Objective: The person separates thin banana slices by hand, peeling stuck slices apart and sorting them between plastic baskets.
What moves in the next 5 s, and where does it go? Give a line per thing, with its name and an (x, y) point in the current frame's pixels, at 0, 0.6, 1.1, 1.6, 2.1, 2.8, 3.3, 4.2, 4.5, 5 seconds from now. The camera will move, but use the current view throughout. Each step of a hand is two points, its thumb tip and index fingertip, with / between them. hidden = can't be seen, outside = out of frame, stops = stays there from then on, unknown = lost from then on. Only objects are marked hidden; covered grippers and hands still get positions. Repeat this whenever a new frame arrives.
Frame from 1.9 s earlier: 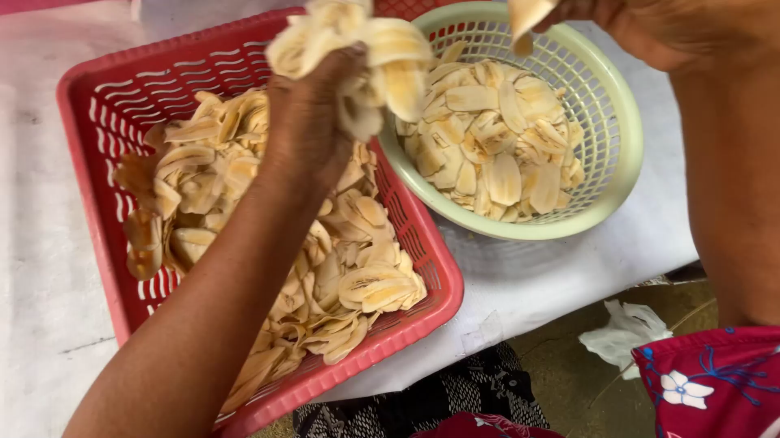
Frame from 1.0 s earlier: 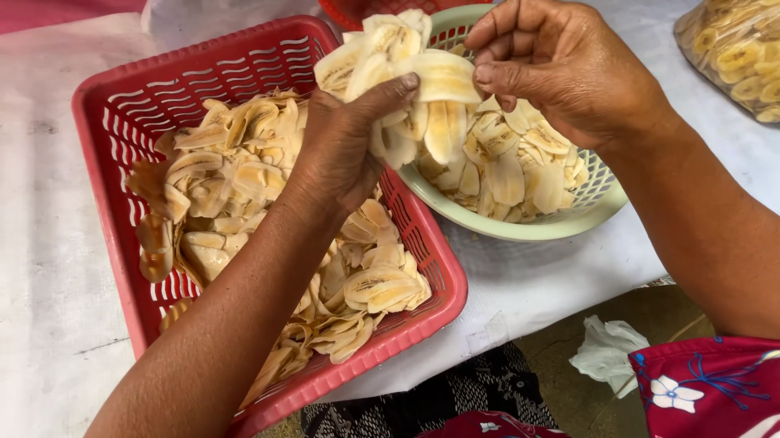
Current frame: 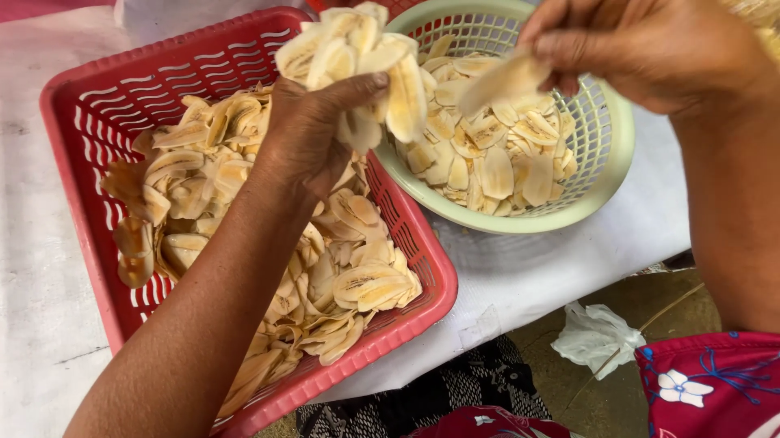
bunch of banana slices: (353, 71) (369, 80) (392, 90) (349, 78) (382, 76) (336, 62) (366, 67) (393, 79) (355, 74) (382, 81)
long banana slice: (503, 82) (519, 127) hidden hidden hidden hidden hidden hidden hidden hidden
oval banana slice: hidden hidden hidden hidden (434, 112) (466, 101) (480, 147) (479, 152) stops
thin banana slice: hidden hidden hidden hidden hidden hidden hidden (395, 104) (523, 111) (516, 126)
long banana slice: hidden hidden hidden hidden hidden hidden hidden hidden (352, 90) (371, 104)
left hand: (382, 82)/(371, 55) (390, 90)/(380, 54) (402, 109)/(408, 55) (354, 92)/(359, 45) (396, 101)/(392, 49) (369, 85)/(358, 57) (385, 97)/(381, 58) (330, 60)/(399, 49) (275, 48)/(340, 27) (293, 52)/(379, 42)
right hand: (548, 50)/(532, 53) (524, 100)/(507, 65) (483, 114)/(458, 97) (479, 121)/(461, 108) (488, 106)/(469, 86) (512, 112)/(498, 81) (519, 142)/(506, 128) (410, 149)/(414, 116) (526, 123)/(532, 107) (544, 123)/(542, 101)

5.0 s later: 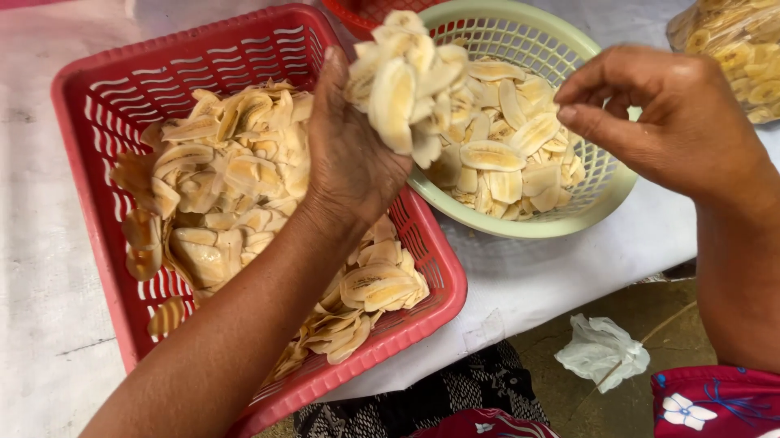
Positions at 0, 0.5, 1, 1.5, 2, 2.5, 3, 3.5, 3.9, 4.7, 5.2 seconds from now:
bunch of banana slices: (406, 83) (433, 106) (424, 99) (448, 113) (428, 109) (435, 108) (430, 115) (435, 109) (431, 98) (431, 114) (432, 115)
long banana slice: (392, 105) (436, 133) (424, 115) (498, 79) (536, 136) stops
narrow banana slice: hidden hidden hidden hidden (573, 86) (568, 123) stops
left hand: (323, 50)/(404, 44) (372, 74)/(447, 67) (366, 67)/(443, 68) (432, 96)/(438, 73) (387, 83)/(425, 72) (367, 76)/(434, 68) (385, 83)/(439, 73) (421, 108)/(409, 72) (428, 114)/(412, 68) (417, 112)/(406, 76) (408, 103)/(414, 70)
right hand: (562, 130)/(561, 109) (457, 151)/(457, 95) (451, 171)/(430, 142) (531, 65)/(530, 52) (604, 93)/(597, 86) (592, 105)/(590, 88) (447, 143)/(450, 104) (457, 131)/(463, 101) (448, 138)/(451, 111) (562, 80)/(553, 64) (590, 83)/(554, 46)

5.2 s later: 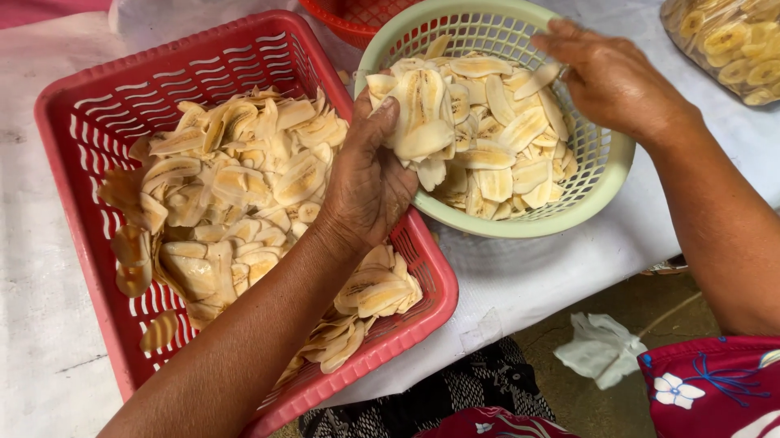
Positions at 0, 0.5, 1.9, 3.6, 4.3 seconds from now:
bunch of banana slices: (414, 116) (411, 112) (423, 118) (424, 118) (435, 122)
thin banana slice: hidden (418, 112) (519, 111) hidden hidden
thin banana slice: hidden hidden hidden (433, 108) (481, 72)
left hand: (388, 105)/(394, 71) (360, 90)/(412, 73) (383, 99)/(408, 79) (422, 150)/(403, 86) (452, 148)/(402, 75)
right hand: (575, 75)/(537, 39) (453, 150)/(438, 129) (477, 127)/(475, 93) unknown

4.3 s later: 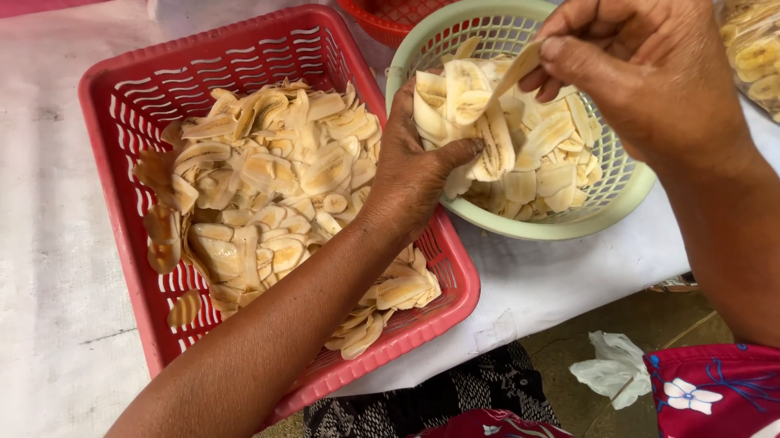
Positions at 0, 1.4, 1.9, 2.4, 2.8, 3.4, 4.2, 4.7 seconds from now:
bunch of banana slices: (463, 119) (452, 119) (445, 108) (430, 97) (438, 97) (436, 105) (439, 105) (444, 108)
long banana slice: hidden (486, 121) (544, 43) hidden hidden hidden hidden hidden
narrow banana slice: hidden hidden hidden hidden hidden (469, 119) (476, 120) (504, 124)
left hand: (480, 146)/(432, 72) (483, 153)/(433, 73) (467, 149)/(422, 71) (454, 140)/(413, 70) (456, 127)/(417, 63) (390, 86)/(415, 65) (408, 94)/(404, 60) (413, 99)/(417, 60)
right hand: (556, 45)/(550, 42) (499, 164)/(497, 120) (582, 16)/(580, 2) (525, 85)/(500, 51) (490, 147)/(481, 86) (495, 128)/(505, 90) (496, 142)/(502, 115) (525, 141)/(527, 126)

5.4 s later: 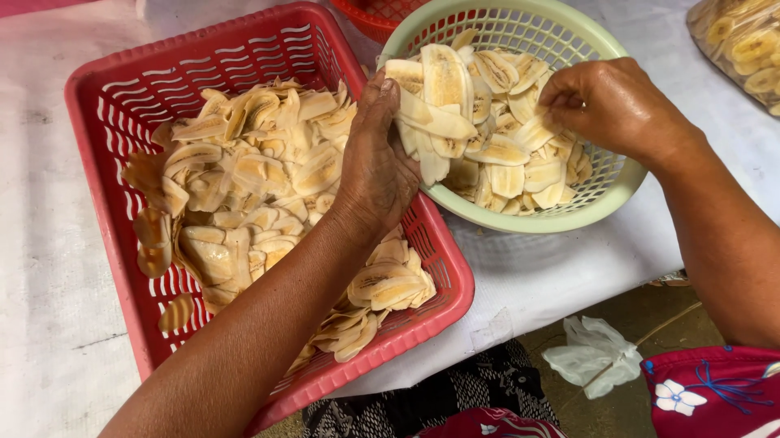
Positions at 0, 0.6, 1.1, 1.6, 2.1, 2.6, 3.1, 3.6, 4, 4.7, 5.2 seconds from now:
bunch of banana slices: (435, 105) (438, 108) (455, 117) (434, 103) (456, 113) (409, 86) (464, 115) (431, 98) (433, 98) (433, 94) (423, 98)
narrow banana slice: (436, 119) (440, 118) (469, 69) (540, 50) hidden hidden hidden hidden hidden hidden hidden
small banana slice: hidden hidden hidden hidden (495, 82) (538, 98) hidden hidden hidden hidden hidden
seeded banana slice: hidden hidden hidden hidden hidden hidden hidden (443, 93) (450, 98) (468, 102) (496, 33)
left hand: (389, 83)/(404, 61) (392, 80)/(421, 63) (457, 139)/(419, 63) (448, 123)/(401, 49) (446, 102)/(451, 96) (398, 67)/(400, 67) (469, 107)/(470, 107) (418, 105)/(390, 46) (413, 102)/(407, 55) (433, 109)/(413, 54) (434, 108)/(402, 68)
right hand: (557, 111)/(549, 98) (480, 142)/(473, 125) (511, 48)/(506, 46) (564, 40)/(560, 36) (529, 65)/(526, 63) (546, 92)/(540, 82) (511, 100)/(508, 67) (493, 115)/(487, 107) (491, 111)/(495, 62) (490, 97)/(485, 94) (556, 19)/(550, 24)

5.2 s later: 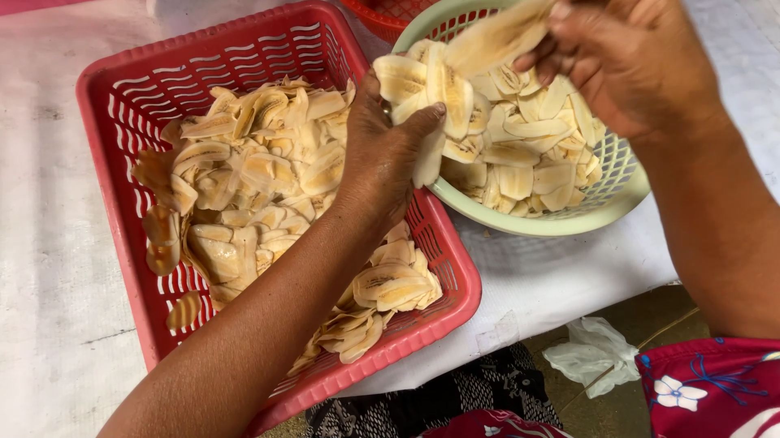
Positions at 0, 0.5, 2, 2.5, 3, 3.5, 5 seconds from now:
bunch of banana slices: (427, 100) (398, 76) (422, 96) (437, 97) (411, 89) (422, 101) (418, 98)
seeded banana slice: (500, 36) (475, 83) hidden hidden hidden hidden hidden
oval banana slice: (448, 90) (419, 65) (442, 81) (450, 63) (502, 79) hidden hidden
small banana slice: hidden hidden hidden hidden hidden (456, 82) (513, 67)
left hand: (438, 110)/(407, 70) (396, 80)/(377, 57) (420, 110)/(381, 64) (442, 121)/(422, 52) (418, 105)/(396, 65) (436, 86)/(411, 64) (414, 88)/(414, 70)
right hand: (559, 23)/(553, 28) (500, 61)/(494, 53) (453, 134)/(468, 94) (456, 78)/(464, 53) (522, 72)/(514, 26) (482, 94)/(472, 53) (531, 82)/(530, 71)

